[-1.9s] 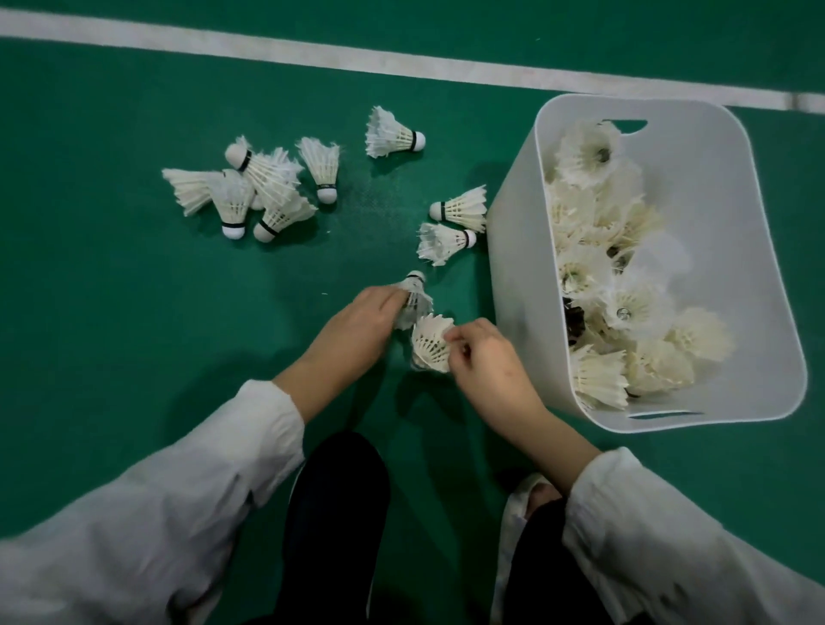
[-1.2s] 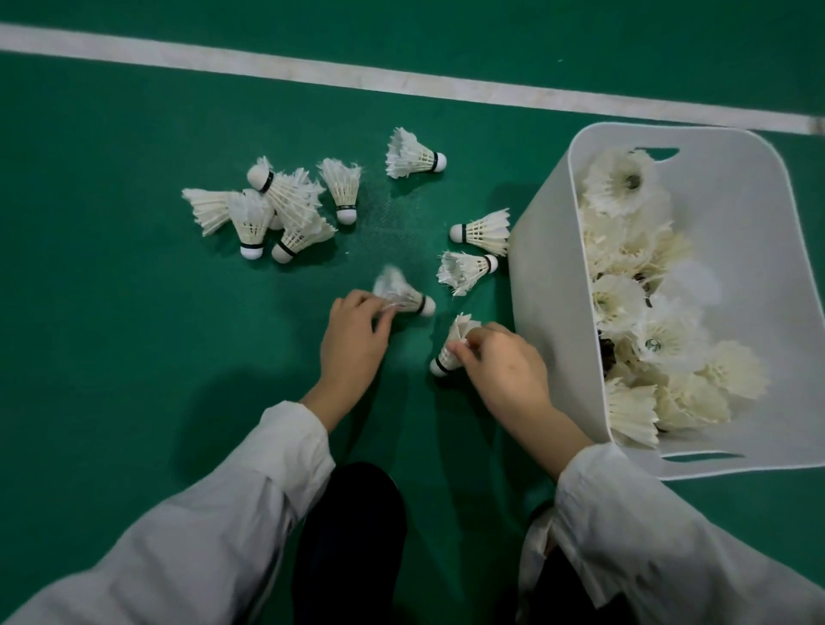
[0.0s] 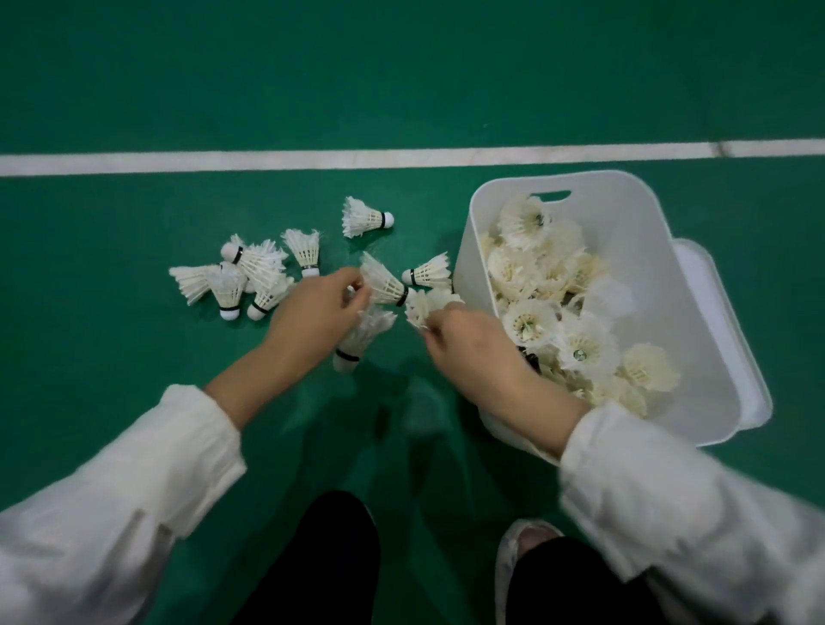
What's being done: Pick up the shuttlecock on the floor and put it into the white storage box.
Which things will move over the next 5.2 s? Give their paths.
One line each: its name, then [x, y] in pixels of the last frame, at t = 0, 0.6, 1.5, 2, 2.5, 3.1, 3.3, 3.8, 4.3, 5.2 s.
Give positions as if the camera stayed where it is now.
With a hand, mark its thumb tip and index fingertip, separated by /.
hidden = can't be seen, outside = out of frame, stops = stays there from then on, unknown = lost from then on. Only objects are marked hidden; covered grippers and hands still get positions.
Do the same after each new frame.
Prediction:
white feather shuttlecock: [362, 336] [463, 307] [587, 304] [558, 258] [609, 254] [613, 232] [598, 267] hidden hidden hidden
white feather shuttlecock: [384, 282] [521, 261] [618, 249] hidden hidden hidden hidden hidden hidden hidden
white feather shuttlecock: [429, 272] [429, 272] [429, 272] [429, 272] [429, 272] [429, 272] [429, 272] [429, 272] [435, 247] [374, 279]
left hand: [370, 284]/[367, 289] [507, 243]/[481, 249] [616, 248]/[579, 264] [540, 281]/[552, 248] [611, 270]/[609, 262] [419, 316]/[416, 317] [412, 299]/[412, 300] [352, 239]/[352, 246] [354, 223]/[341, 210] [263, 282]/[252, 256]
right hand: [426, 317]/[430, 329] [516, 277]/[508, 280] [618, 267]/[636, 267] [546, 301]/[548, 313] [606, 285]/[606, 269] [629, 256]/[621, 260] [608, 286]/[596, 288] [435, 278]/[426, 274] [410, 273]/[442, 242] [373, 283]/[380, 269]

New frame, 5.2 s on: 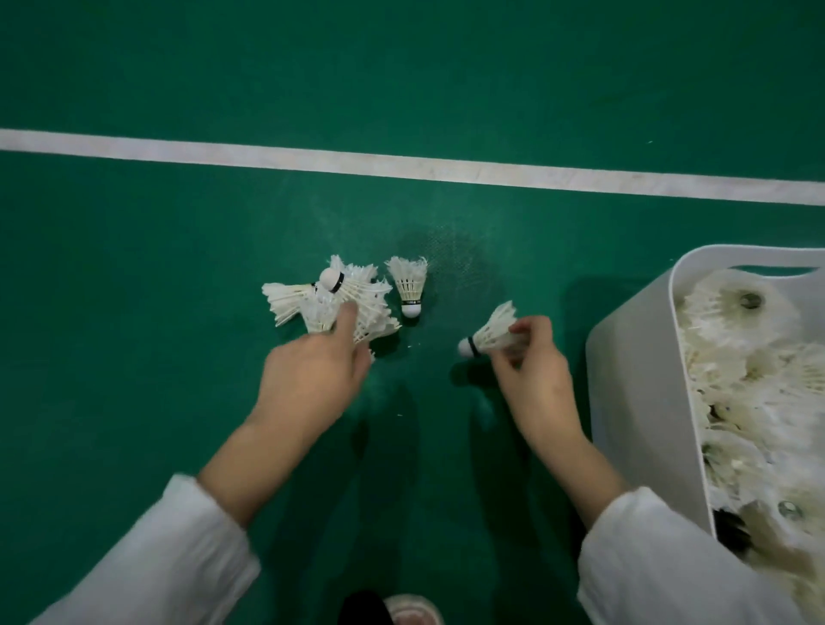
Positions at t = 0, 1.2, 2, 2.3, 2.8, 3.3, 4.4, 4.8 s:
white feather shuttlecock: [491, 332] [477, 431] [462, 425] [488, 389] [611, 317] outside outside hidden
white feather shuttlecock: hidden [410, 462] [402, 507] [398, 524] [481, 455] [801, 502] [797, 531] outside
white feather shuttlecock: [320, 313] [396, 370] hidden hidden [438, 436] stops
white feather shuttlecock: [379, 330] [437, 386] [485, 502] [423, 470] [525, 396] outside outside outside
left hand: [367, 333]/[358, 296] [434, 421]/[411, 426] [447, 502]/[438, 509] [387, 502]/[391, 507] [503, 439]/[471, 438] outside outside outside
right hand: [496, 347]/[506, 328] [473, 428]/[460, 349] [470, 439]/[493, 442] [495, 381]/[520, 401] [628, 327]/[607, 333] outside outside outside

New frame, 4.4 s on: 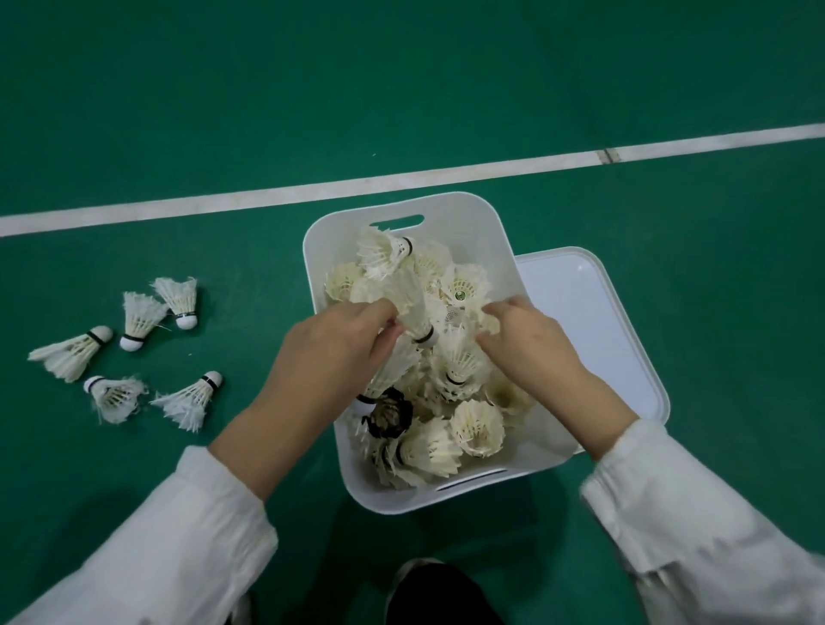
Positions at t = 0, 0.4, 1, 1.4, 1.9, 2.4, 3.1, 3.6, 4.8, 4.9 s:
white feather shuttlecock: [387, 376] [394, 385] [372, 337] [366, 340] [434, 232] [430, 251] hidden hidden hidden hidden
white feather shuttlecock: [190, 402] [190, 402] [190, 402] [190, 402] [190, 402] [190, 402] [156, 400] [161, 385] [207, 272] [292, 229]
white feather shuttlecock: [410, 307] [416, 307] [426, 283] [425, 302] [425, 302] [425, 302] hidden hidden hidden hidden
white feather shuttlecock with split feathers: [72, 353] [72, 353] [72, 353] [72, 353] [72, 353] [72, 353] [72, 353] [72, 353] [132, 298] [175, 279]
left hand: [399, 327]/[386, 327] [414, 332]/[399, 333] [380, 379]/[367, 348] [364, 371]/[347, 363] [340, 290]/[352, 278] [217, 359]/[219, 355] [78, 444]/[92, 417] [92, 431]/[91, 422] [69, 314]/[89, 314] [107, 294]/[132, 292]
right hand: [488, 324]/[488, 309] [420, 342]/[405, 287] [422, 289]/[431, 298] [418, 303]/[410, 272] [437, 241]/[439, 251] [428, 257]/[435, 261] [208, 478]/[193, 468] [196, 392]/[180, 394] [232, 298]/[215, 300] [311, 258]/[290, 257]

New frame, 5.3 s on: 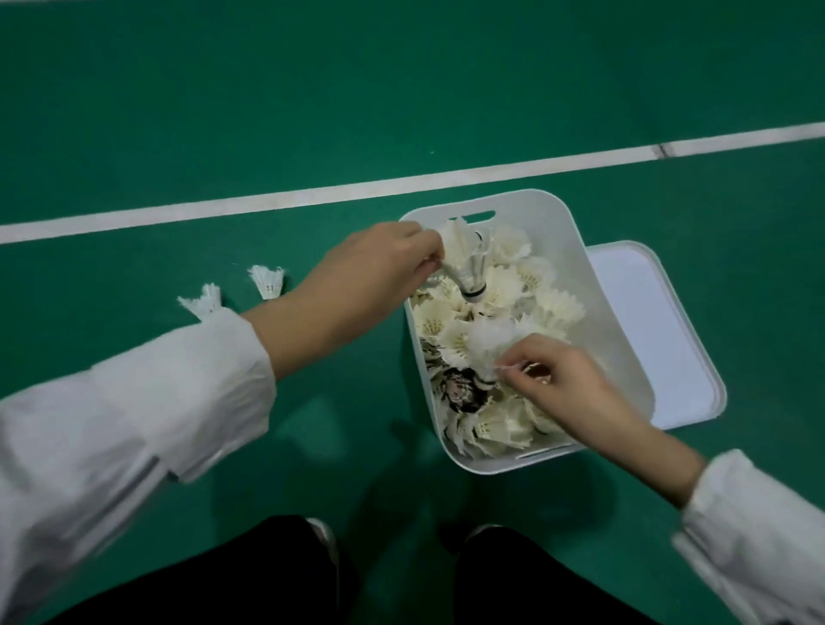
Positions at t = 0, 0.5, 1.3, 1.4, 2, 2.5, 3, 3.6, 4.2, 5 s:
white feather shuttlecock: [268, 282] [268, 282] [268, 282] [268, 282] [268, 282] [268, 282] [268, 282] [268, 282] [291, 300] [557, 334]
white feather shuttlecock: hidden hidden [418, 278] [411, 286] [427, 261] [406, 257] [410, 254] hidden hidden hidden
white feather shuttlecock: [492, 348] [467, 387] stops
white feather shuttlecock with split feathers: [465, 259] [489, 294] [450, 284] [433, 294] hidden hidden hidden hidden hidden hidden
white feather shuttlecock: [204, 303] [204, 303] [204, 303] [204, 303] [204, 303] [204, 303] [202, 306] [234, 325] [272, 339] [522, 337]
left hand: [438, 255]/[439, 252] [465, 294]/[466, 291] [429, 323]/[411, 298] [409, 316]/[395, 313] [430, 289]/[433, 278] [228, 321]/[229, 321] [204, 316]/[189, 285] [243, 297]/[217, 281] [270, 309]/[276, 299] [518, 338]/[506, 340]
right hand: [498, 370]/[490, 370] [482, 407]/[459, 388] [461, 291]/[455, 289] [439, 299]/[440, 305] [433, 296]/[435, 287] [422, 269]/[430, 270] [430, 273]/[421, 272] [332, 252]/[339, 257] [316, 302]/[294, 277] [561, 360]/[562, 357]

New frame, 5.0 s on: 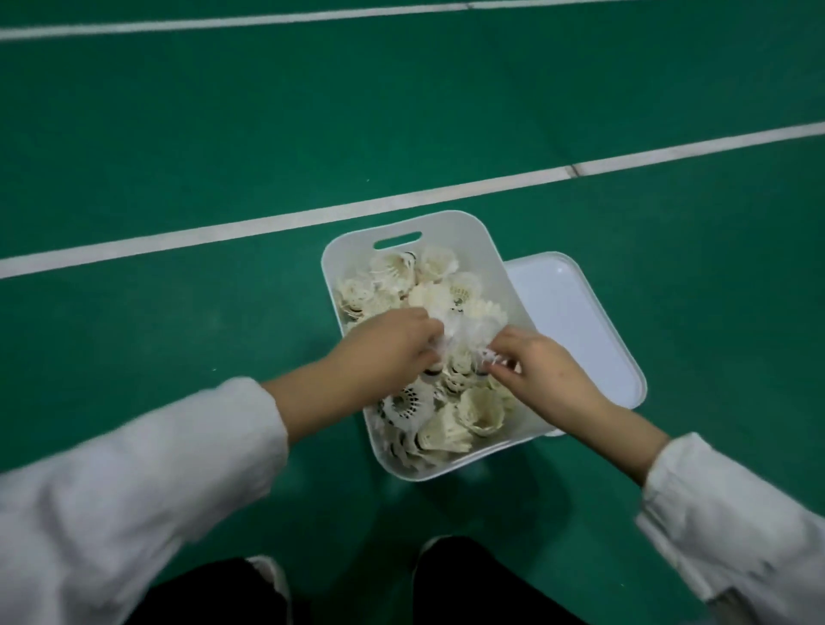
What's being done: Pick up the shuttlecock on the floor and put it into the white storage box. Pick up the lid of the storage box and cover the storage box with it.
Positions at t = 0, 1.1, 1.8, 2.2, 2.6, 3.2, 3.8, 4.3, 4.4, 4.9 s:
white feather shuttlecock: [480, 340] [507, 408] hidden hidden hidden hidden hidden hidden hidden hidden
white feather shuttlecock: [440, 345] [488, 402] hidden hidden hidden hidden hidden hidden hidden hidden
white storage box lid: [570, 332] [570, 332] [551, 338] [567, 344] [672, 316] [476, 326] [434, 332] [438, 339] [436, 337] [434, 350]
left hand: [438, 346]/[428, 350] [499, 384]/[497, 376] [536, 478]/[544, 457] [573, 444]/[587, 421] [748, 328]/[752, 315] [380, 181]/[393, 188] [358, 329]/[328, 311] [358, 341]/[352, 323] [357, 342]/[351, 323] [339, 278]/[333, 279]
right hand: [482, 363]/[485, 362] [518, 404]/[506, 389] [599, 432]/[582, 410] [609, 458]/[611, 438] [749, 319]/[754, 288] [572, 282]/[588, 296] [497, 283]/[529, 285] [514, 305]/[522, 313] [510, 300]/[520, 312] [492, 249]/[499, 268]

